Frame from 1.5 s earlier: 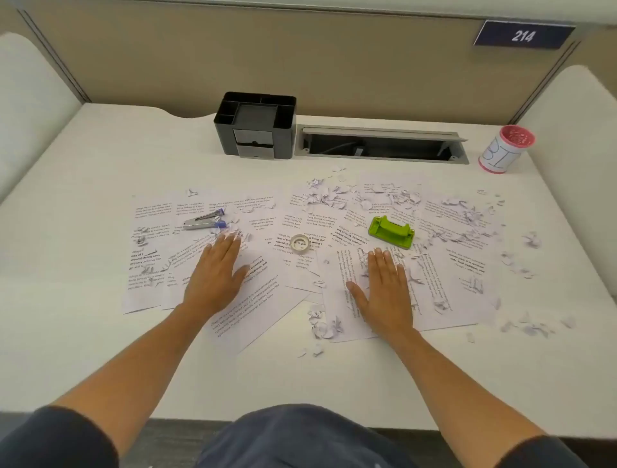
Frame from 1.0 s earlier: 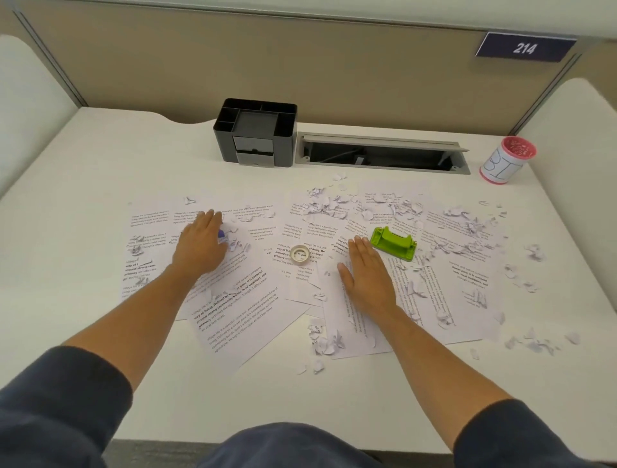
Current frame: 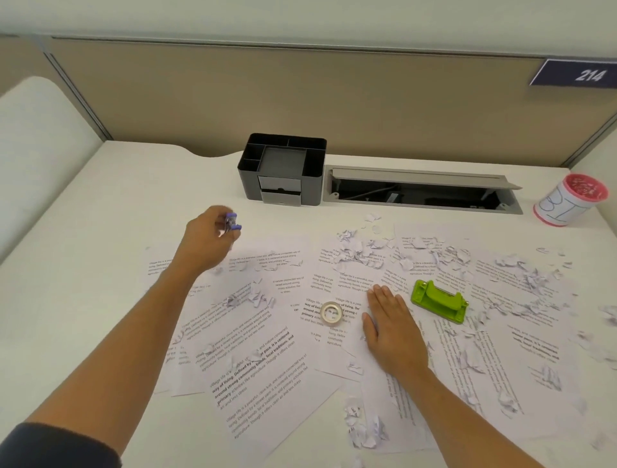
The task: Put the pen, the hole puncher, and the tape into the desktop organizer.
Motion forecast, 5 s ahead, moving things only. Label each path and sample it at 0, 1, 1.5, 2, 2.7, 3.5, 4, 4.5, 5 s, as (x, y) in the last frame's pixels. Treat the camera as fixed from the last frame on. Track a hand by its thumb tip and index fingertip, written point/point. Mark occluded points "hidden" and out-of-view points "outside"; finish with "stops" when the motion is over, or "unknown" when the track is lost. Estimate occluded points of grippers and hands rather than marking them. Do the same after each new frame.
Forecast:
small blue and silver stapler: (231, 222) (250, 161) stops
green hole puncher: (440, 301) (440, 301) (440, 301) (440, 301) (436, 298) (437, 277) (348, 187) (319, 159) (307, 170)
left hand: (237, 229)/(233, 215) (247, 169)/(251, 153) (248, 186)/(244, 163) (301, 291)/(294, 269) stops
right hand: (367, 314)/(373, 290) (366, 314)/(371, 292) (365, 314)/(371, 290) (377, 325)/(368, 304) (443, 297)/(454, 277) (446, 275)/(444, 263) (355, 181)/(353, 169) (327, 149)/(319, 141) (317, 169)/(309, 164)

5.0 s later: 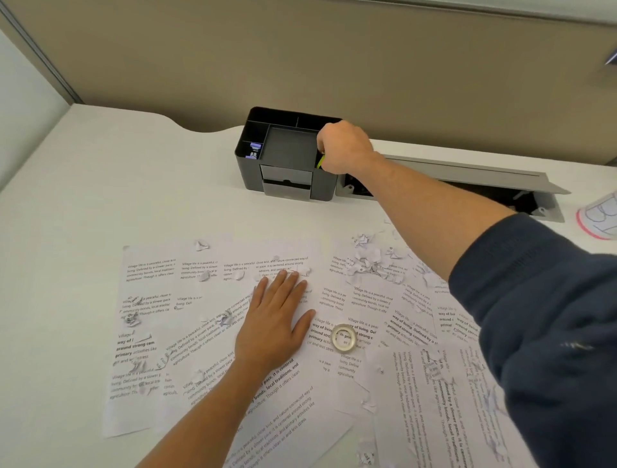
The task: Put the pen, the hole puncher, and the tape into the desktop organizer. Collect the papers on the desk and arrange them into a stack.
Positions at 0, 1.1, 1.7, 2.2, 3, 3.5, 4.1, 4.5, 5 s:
small roll of tape: (343, 338) (342, 338) (338, 332) (308, 190) (289, 152) stops
left hand: (310, 309)/(301, 278) (310, 311)/(301, 280) (310, 310)/(301, 278) (311, 309)/(302, 278) (310, 309)/(300, 279) (309, 309)/(302, 278) (226, 329)/(222, 312) (166, 353)/(104, 358) (177, 358)/(115, 343)
right hand: (333, 160)/(324, 152) (348, 343)/(348, 331) (347, 325)/(344, 325) (320, 188)/(317, 189) (299, 155)/(302, 159) (321, 334)/(334, 305) (319, 355)/(333, 315) (319, 356)/(332, 315) (319, 362)/(332, 318)

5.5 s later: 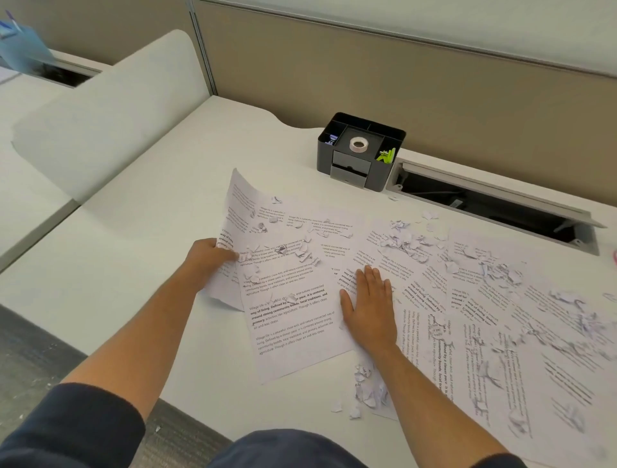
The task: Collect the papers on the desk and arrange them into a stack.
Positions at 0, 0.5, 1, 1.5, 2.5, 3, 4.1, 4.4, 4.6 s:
printed paper sheets: (241, 239) (245, 235) (241, 206) (252, 174) (349, 246) (371, 262) (436, 265) (434, 279) (433, 284)
left hand: (237, 260)/(234, 253) (240, 264)/(232, 237) (220, 222)/(218, 190) (212, 176)/(222, 140) (308, 272)/(305, 221) (318, 285)/(318, 257) (282, 289)/(242, 266) (282, 291)/(233, 256) (274, 284)/(234, 249)
right hand: (345, 290)/(362, 269) (346, 290)/(362, 269) (346, 289)/(362, 268) (346, 288)/(362, 267) (389, 269)/(381, 253) (403, 294)/(403, 275) (449, 298)/(474, 276) (445, 308)/(459, 298) (449, 312)/(459, 304)

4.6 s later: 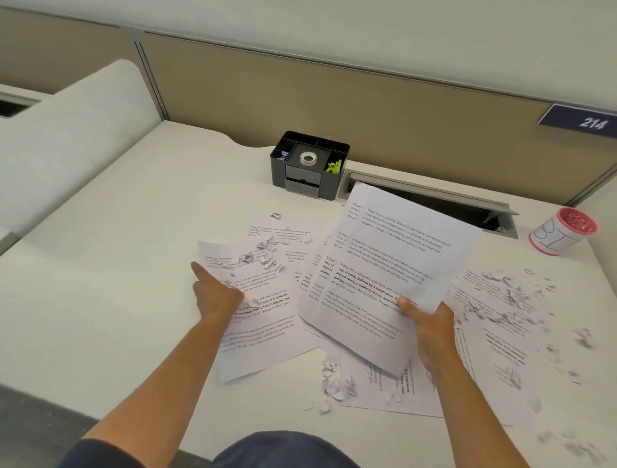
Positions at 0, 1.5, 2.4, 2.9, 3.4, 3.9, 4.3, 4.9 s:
printed paper sheets: (386, 277) (360, 281) (370, 292) (424, 274) (430, 286) (438, 240) (415, 255) hidden
printed paper sheets: (256, 307) (212, 266) (263, 243) (367, 302) (365, 298) (367, 249) (344, 267) (351, 275)
left hand: (238, 295)/(195, 265) (201, 247)/(197, 247) (259, 199)/(263, 189) (322, 246)/(324, 237) (328, 263)/(318, 242) (332, 239)/(320, 218) (316, 247)/(303, 224) (315, 259)/(309, 234)
right hand: (398, 298)/(406, 290) (377, 298)/(384, 286) (387, 307)/(396, 293) (386, 304)/(386, 284) (408, 299)/(402, 285) (390, 272)/(395, 255) (376, 273)/(387, 251) (375, 285)/(380, 263)

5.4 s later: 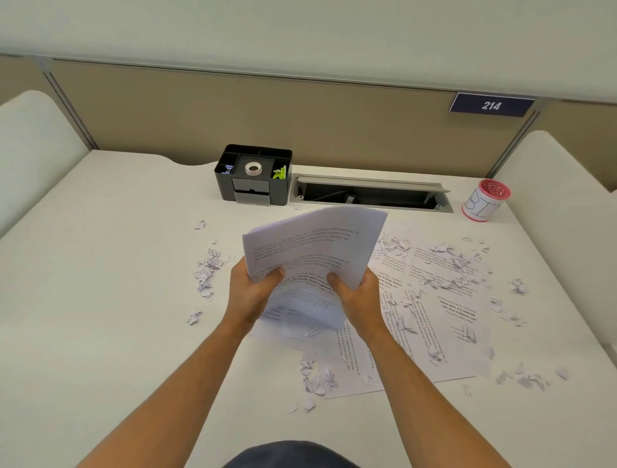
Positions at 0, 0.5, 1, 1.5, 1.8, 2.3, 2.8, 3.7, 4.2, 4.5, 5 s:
printed paper sheets: (308, 267) (387, 272) (421, 302) (425, 306) (425, 305) (407, 298) (390, 308) (331, 373) hidden hidden hidden
printed paper sheets: hidden (306, 281) (312, 286) (318, 282) (326, 263) (313, 228) (338, 201) (352, 283) (333, 284) (302, 236) (264, 255)
left hand: (285, 269)/(281, 248) (288, 281)/(271, 271) (310, 297)/(275, 275) (314, 293)/(299, 269) (319, 276)/(311, 256) (302, 238)/(294, 214) (307, 234)/(294, 198) (324, 290)/(310, 268) (301, 272)/(289, 261) (267, 251)/(257, 237) (240, 264)/(218, 246)
right hand: (326, 274)/(336, 258) (401, 289)/(411, 274) (437, 319)/(446, 303) (442, 321)/(450, 306) (444, 320)/(452, 305) (425, 310)/(434, 295) (398, 305)/(408, 285) (427, 271)/(379, 267) (361, 280)/(363, 260) (335, 247)/(337, 229) (303, 264)/(306, 238)

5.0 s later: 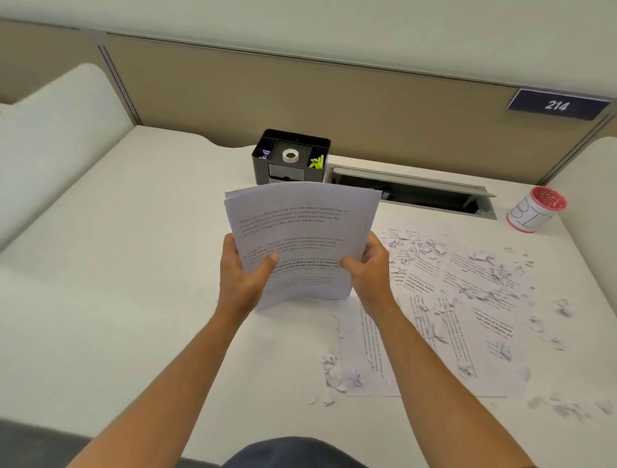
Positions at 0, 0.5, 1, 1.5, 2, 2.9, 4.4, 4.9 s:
printed paper sheets: (301, 246) (307, 246) (344, 248) (477, 302) (532, 344) (525, 332) (438, 313) (449, 323)
printed paper sheets: (419, 326) (419, 326) (419, 326) (419, 326) (444, 335) (493, 320) (480, 245) (441, 306)
left hand: (276, 253)/(256, 232) (281, 265)/(267, 243) (311, 253)/(296, 241) (361, 291)/(341, 277) (377, 315)/(354, 272) (397, 267)/(391, 256) (322, 205)/(319, 194) (330, 277)/(324, 269)
right hand: (336, 259)/(342, 233) (334, 268)/(340, 247) (373, 271)/(378, 255) (489, 337)/(500, 322) (539, 380)/(552, 365) (536, 365)/(550, 349) (445, 330)/(452, 311) (427, 320)/(431, 301)

